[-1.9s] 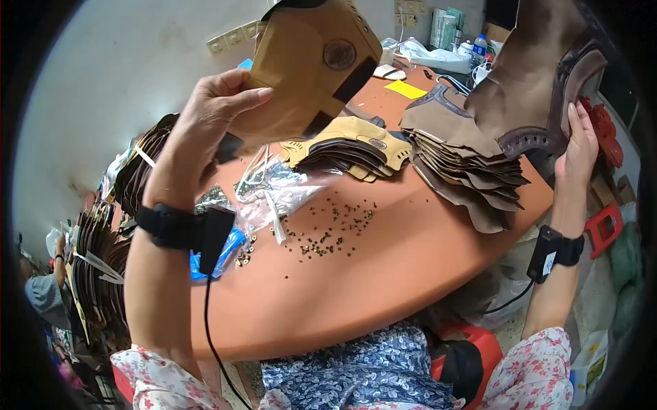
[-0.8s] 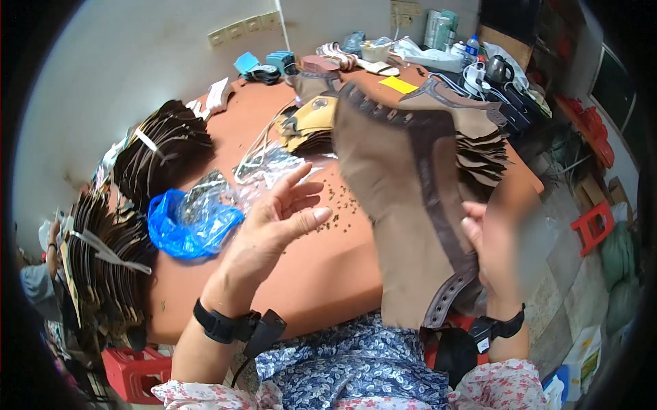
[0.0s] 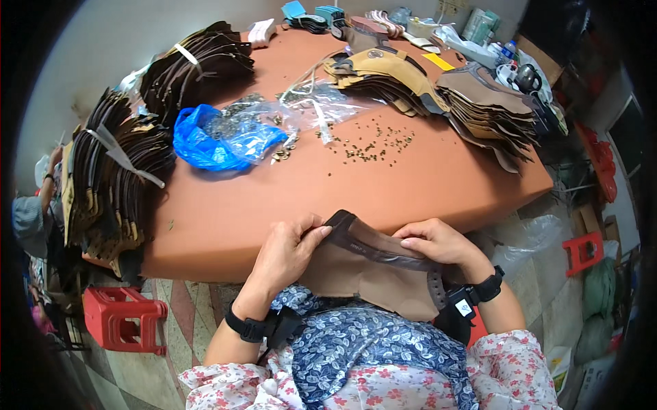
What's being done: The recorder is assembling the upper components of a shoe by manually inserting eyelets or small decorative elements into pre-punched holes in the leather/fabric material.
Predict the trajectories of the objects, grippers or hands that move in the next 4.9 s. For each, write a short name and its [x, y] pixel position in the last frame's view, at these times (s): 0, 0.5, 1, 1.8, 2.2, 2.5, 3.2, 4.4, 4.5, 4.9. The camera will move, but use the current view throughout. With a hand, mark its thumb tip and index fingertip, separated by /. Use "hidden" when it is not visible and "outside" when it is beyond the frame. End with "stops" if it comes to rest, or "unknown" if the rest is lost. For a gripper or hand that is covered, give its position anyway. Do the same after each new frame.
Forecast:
brown-lined shoe upper with dark trim: [370, 269] [373, 265] [370, 263] [371, 264] [371, 264] [372, 262] [354, 259] stops
small brass rivet: hidden hidden hidden [400, 156] [399, 157] [402, 155] [352, 216] [354, 216] hidden hidden
left hand: [326, 229]/[323, 227] [338, 225]/[339, 226] [335, 229]/[336, 230] [334, 227]/[334, 226] [334, 226]/[334, 226] [339, 225]/[340, 225] [340, 222]/[347, 220] [340, 223]/[345, 217] [341, 225]/[345, 216] [341, 228]/[346, 219]
right hand: [404, 244]/[394, 241] [409, 169]/[408, 166] [405, 160]/[403, 154] [406, 157]/[404, 153] [405, 160]/[404, 157] [404, 157]/[406, 157] [361, 219]/[362, 214] [359, 218]/[365, 215] [358, 217]/[364, 215] [357, 216]/[357, 213]

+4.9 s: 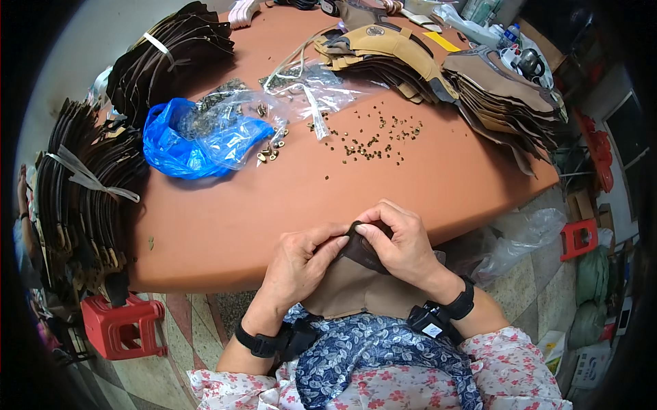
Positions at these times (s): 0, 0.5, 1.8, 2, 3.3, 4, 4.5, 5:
brown-lined shoe upper with dark trim: [358, 280] [378, 277] [379, 276] [379, 277] [365, 275] [360, 275] stops
small brass rivet: hidden hidden [424, 158] [428, 157] [380, 228] [356, 232] stops
left hand: [343, 241]/[348, 229] [339, 246]/[339, 247] [336, 244]/[337, 244] [336, 244]/[336, 244] [341, 237]/[346, 239] [343, 239]/[349, 232] stops
right hand: [362, 226]/[361, 222] [416, 164]/[410, 162] [438, 155]/[437, 152] [434, 159]/[434, 157] [390, 233]/[392, 227] [367, 234]/[369, 228] stops

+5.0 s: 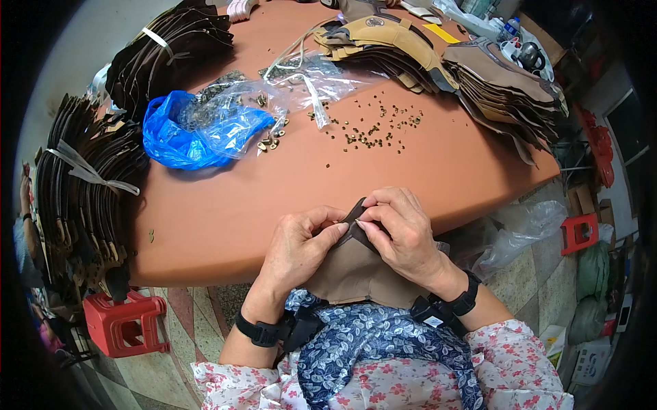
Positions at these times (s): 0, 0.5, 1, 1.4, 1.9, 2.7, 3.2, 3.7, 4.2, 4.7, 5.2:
brown-lined shoe upper with dark trim: [361, 264] [362, 265] [367, 265] [366, 266] [381, 268] [355, 192] [357, 227] [370, 233] [367, 221] stops
left hand: [343, 226]/[348, 220] [343, 228]/[347, 219] [343, 232]/[348, 221] [341, 228]/[345, 221] [339, 242]/[344, 234] [288, 190]/[288, 168] [290, 215]/[292, 204] [330, 214]/[327, 194] [339, 199]/[334, 192] [338, 198]/[335, 188] [334, 197]/[331, 192]
right hand: [367, 222]/[370, 217] [369, 224]/[375, 222] [367, 222]/[361, 216] [387, 222]/[388, 213] [433, 267]/[430, 250] [477, 126]/[472, 115] [436, 124]/[434, 121] [425, 113]/[424, 108] [424, 114]/[428, 114] [428, 155]/[432, 153] [430, 156]/[433, 154]

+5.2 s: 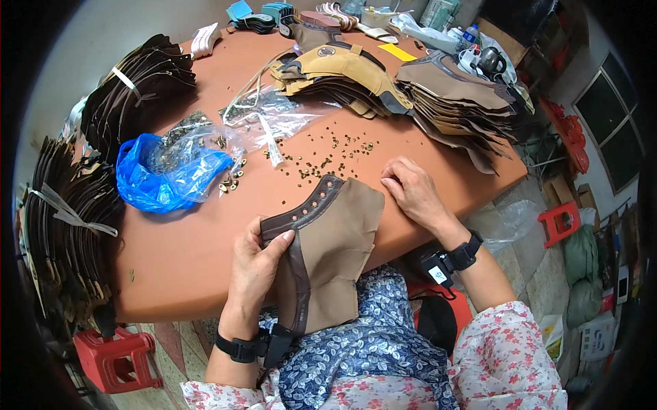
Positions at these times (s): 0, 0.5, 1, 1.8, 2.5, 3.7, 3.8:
brown-lined shoe upper with dark trim: [324, 251] [322, 250] [323, 251] [322, 255] [309, 272] stops
small brass rivet: hidden [381, 181] [380, 181] [394, 179] [292, 231] stops
right hand: [385, 179]/[388, 177] [387, 183]/[389, 179] [387, 184]/[387, 178] [395, 185]/[398, 179] [301, 229]/[298, 221] stops

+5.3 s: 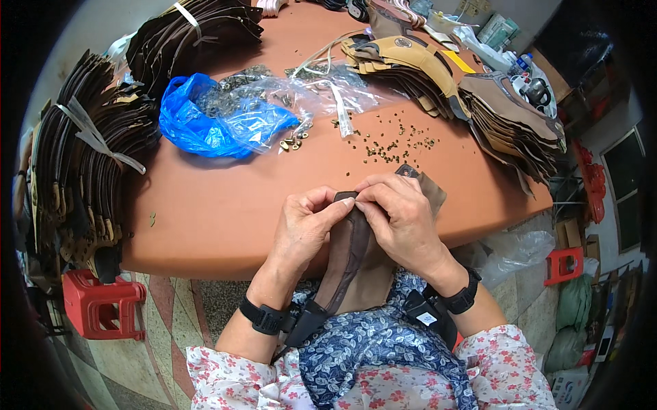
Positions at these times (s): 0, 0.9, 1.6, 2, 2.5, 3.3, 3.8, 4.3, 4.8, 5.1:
brown-lined shoe upper with dark trim: [363, 253] [366, 250] [368, 252] [369, 252] [379, 238] [377, 237] [377, 242] [372, 253] stops
small brass rivet: hidden hidden hidden hidden hidden [423, 138] [425, 135] [364, 205] [360, 208] hidden
left hand: [348, 199]/[350, 208] [346, 205]/[353, 204] [346, 210]/[353, 206] [345, 211]/[354, 203] [343, 211]/[347, 205] [341, 212]/[344, 205] [347, 211]/[350, 206] [354, 214]/[357, 206] stops
right hand: [365, 203]/[367, 200] [367, 204]/[372, 201] [366, 201]/[370, 193] [367, 203]/[367, 193] [441, 155]/[440, 152] [426, 139]/[428, 138] [428, 142]/[429, 140] [372, 208]/[378, 201] [369, 209]/[376, 202] [363, 204]/[372, 195]

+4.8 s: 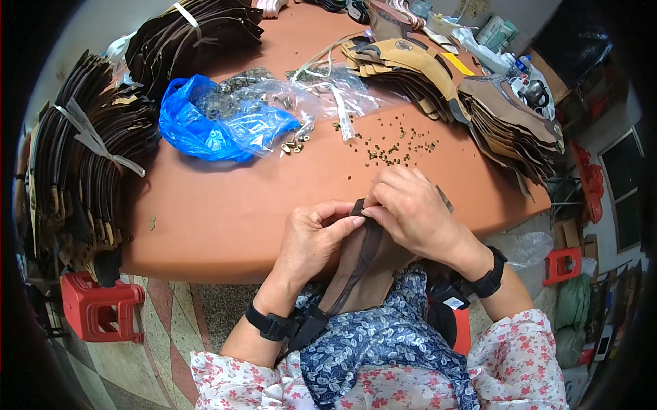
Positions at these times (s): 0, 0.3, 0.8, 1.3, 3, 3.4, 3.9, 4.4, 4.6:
brown-lined shoe upper with dark trim: [374, 256] [376, 255] [373, 256] [375, 255] [503, 112] [511, 104] stops
left hand: [359, 221]/[362, 210] [356, 221]/[360, 210] [352, 218]/[356, 208] [355, 217]/[354, 206] [323, 206]/[332, 187] [327, 211]/[337, 194] [332, 214]/[342, 198] unknown
right hand: [371, 213]/[378, 206] [366, 207]/[375, 199] [360, 207]/[371, 200] [360, 209]/[364, 204] [541, 127]/[550, 133] [469, 78]/[476, 76] [437, 91]/[440, 74] [447, 84]/[448, 73] [447, 80]/[446, 74]

